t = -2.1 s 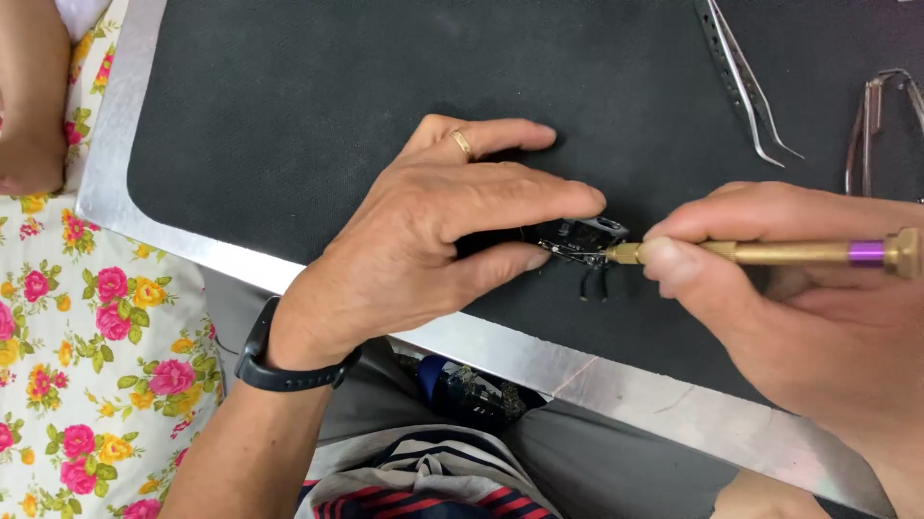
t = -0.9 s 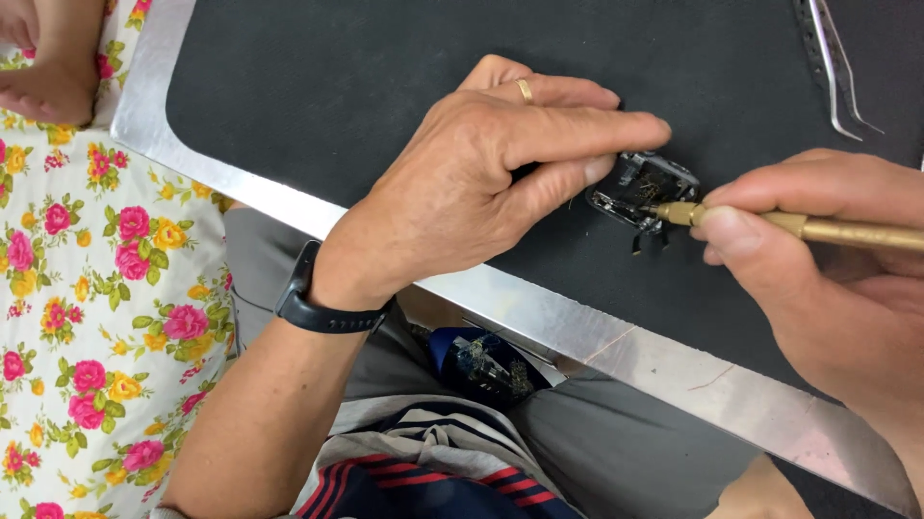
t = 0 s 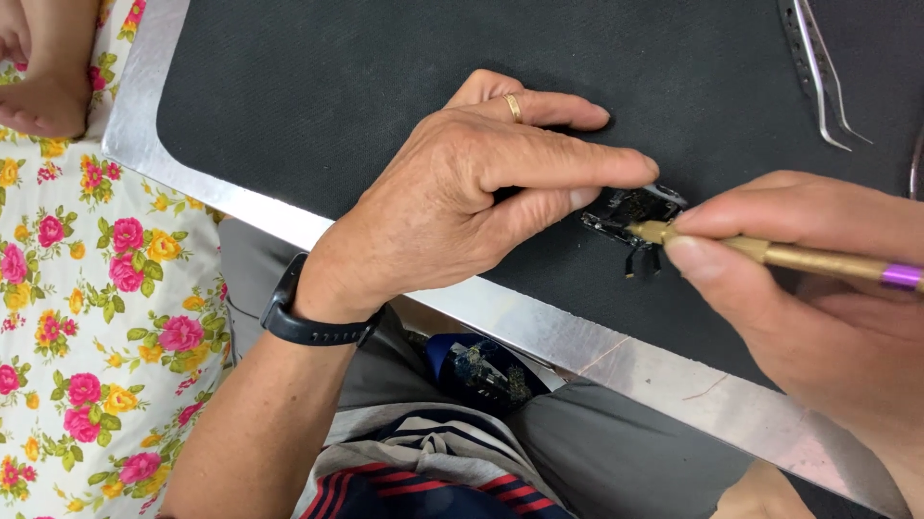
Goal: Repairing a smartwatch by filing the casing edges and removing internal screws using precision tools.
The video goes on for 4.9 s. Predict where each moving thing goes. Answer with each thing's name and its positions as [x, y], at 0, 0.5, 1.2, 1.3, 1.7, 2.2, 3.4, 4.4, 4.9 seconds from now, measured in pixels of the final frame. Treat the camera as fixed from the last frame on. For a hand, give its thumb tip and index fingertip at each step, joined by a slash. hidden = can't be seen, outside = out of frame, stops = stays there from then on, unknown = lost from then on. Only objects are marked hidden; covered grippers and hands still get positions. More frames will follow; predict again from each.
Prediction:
open smartwatch casing: [631, 213] [629, 214] [630, 216] [629, 217] [631, 215] [629, 203] [627, 199] [603, 173] [583, 172]
gold precision screwdriver with purple band: [780, 255] [783, 259] [786, 259] [782, 262] [792, 254] [859, 183] [906, 121] [813, 164] [820, 53]
left hand: [597, 190]/[638, 170] [593, 187]/[643, 166] [596, 193]/[638, 173] [597, 194]/[639, 174] [598, 188]/[642, 172] [597, 178]/[640, 162] [590, 89]/[613, 71] [621, 192]/[573, 134] [620, 215]/[547, 148]
right hand: [684, 232]/[683, 229] [672, 233]/[668, 233] [668, 231]/[664, 234] [664, 239]/[665, 233] [675, 234]/[675, 228] [790, 169]/[755, 170] [869, 84]/[815, 112] [802, 152]/[782, 135] [816, 41]/[790, 27]

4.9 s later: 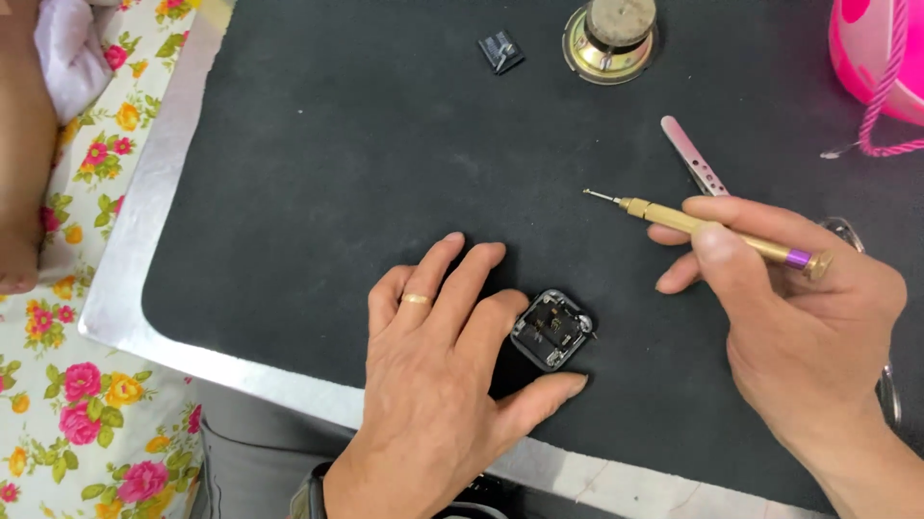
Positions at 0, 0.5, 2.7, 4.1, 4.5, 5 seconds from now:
gold precision screwdriver with purple band: [715, 232] [706, 243] [893, 303] [707, 355] [706, 369] [705, 376]
left hand: [587, 370]/[518, 312] [567, 391]/[537, 294] [512, 376]/[562, 278] [522, 349]/[551, 299] stops
right hand: [710, 224]/[689, 209] [698, 234]/[682, 222] outside/[843, 297] [645, 346]/[629, 334] [643, 354]/[630, 344] [638, 361]/[624, 347]

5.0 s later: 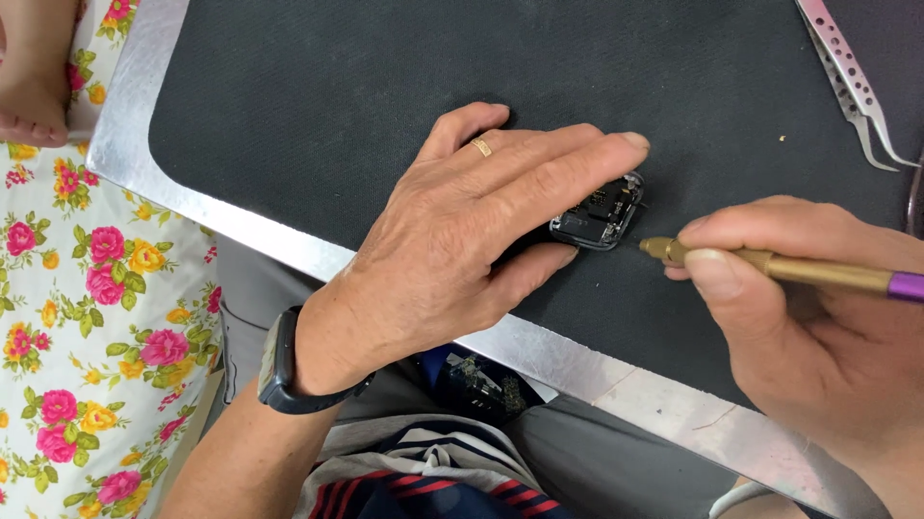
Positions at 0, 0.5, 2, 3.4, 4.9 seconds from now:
open smartwatch casing: [598, 212] [590, 181] [605, 192] [605, 199] [612, 213]
gold precision screwdriver with purple band: [794, 270] [818, 219] outside outside outside
left hand: [565, 242]/[620, 151] [553, 234]/[602, 115] [590, 241]/[600, 143] [589, 247]/[604, 146] [589, 256]/[617, 155]
right hand: [709, 248]/[690, 237] [889, 206]/[824, 202] outside/[923, 113] outside outside/[915, 111]

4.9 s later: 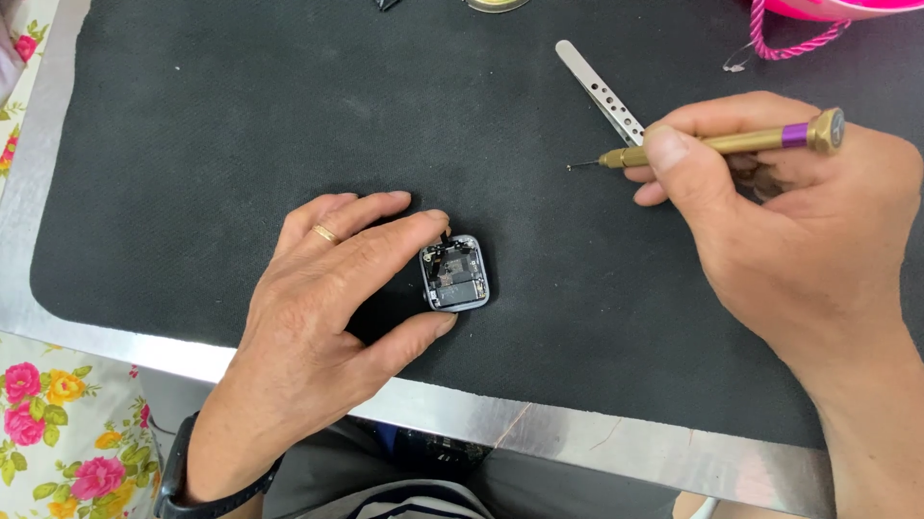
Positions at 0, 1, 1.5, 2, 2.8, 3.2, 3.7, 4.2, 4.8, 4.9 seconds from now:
gold precision screwdriver with purple band: [719, 146] [756, 137] [777, 139] [870, 130] outside [911, 90] outside [747, 183] [787, 150] [787, 147]
tiny screw: [569, 167] [567, 189] [591, 201] [618, 193] [648, 164] [649, 152] [703, 98] hidden hidden hidden
left hand: [450, 313]/[441, 227] [454, 311]/[438, 224] [451, 313]/[436, 219] [456, 313]/[440, 219] [458, 315]/[443, 218] [458, 315]/[446, 219] [461, 316]/[448, 222] [550, 203]/[496, 229] outside outside
right hand: [661, 131]/[656, 154] [710, 124]/[681, 138] [787, 112]/[729, 142] [858, 87]/[793, 135] outside/[831, 109] outside/[828, 86] outside/[878, 63] [697, 158]/[677, 180] [740, 123]/[725, 146] [734, 126]/[722, 147]

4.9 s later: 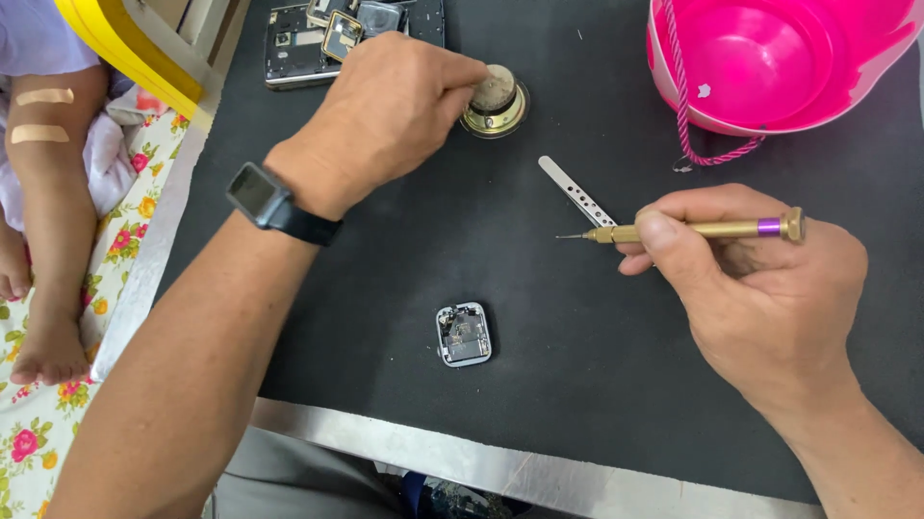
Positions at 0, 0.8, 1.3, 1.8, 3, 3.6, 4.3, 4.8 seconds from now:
gold precision screwdriver with purple band: [690, 231] [639, 252] [656, 271] [641, 309] [585, 239] [588, 225] [573, 301] [570, 313]
left hand: [453, 83]/[428, 105] [397, 56]/[390, 65] [417, 375]/[403, 340] [452, 353]/[436, 311] [469, 133]/[458, 99] [475, 385]/[445, 288] [475, 363]/[435, 283] [467, 371]/[427, 278]
right hand: [650, 216]/[646, 231] [602, 257]/[602, 257] [611, 266]/[631, 230] [602, 317]/[599, 308] [545, 243]/[554, 251] [566, 224]/[558, 229] [552, 289]/[543, 303] [543, 307]/[534, 310]

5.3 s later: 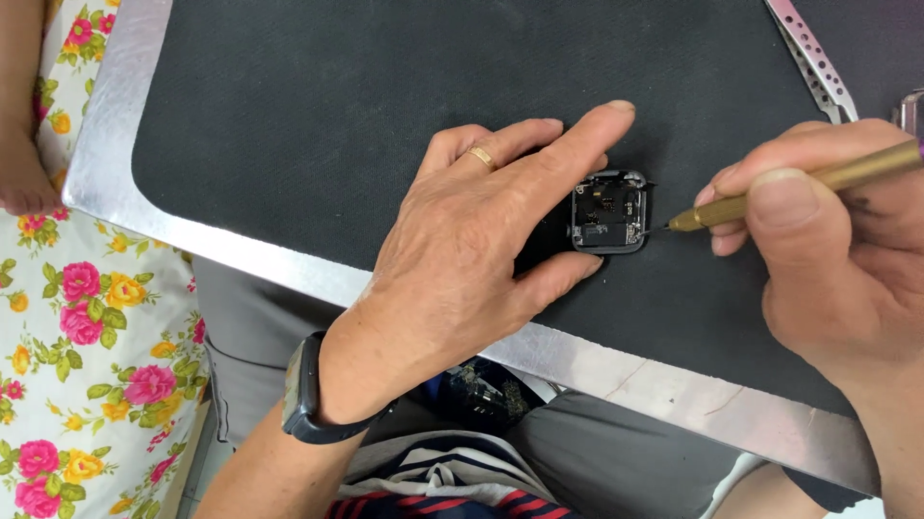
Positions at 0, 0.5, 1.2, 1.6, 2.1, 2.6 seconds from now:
gold precision screwdriver with purple band: [801, 187] [813, 192] [789, 222] [777, 221] [762, 222] [750, 247]
left hand: [588, 263]/[616, 118] [582, 263]/[620, 124] [561, 265]/[621, 129] [562, 266]/[620, 127] [569, 264]/[617, 128] [575, 264]/[617, 128]
right hand: [774, 175]/[737, 183] [797, 173]/[752, 175] [739, 215]/[695, 204] [720, 215]/[688, 199] [716, 216]/[682, 199] [682, 233]/[658, 226]

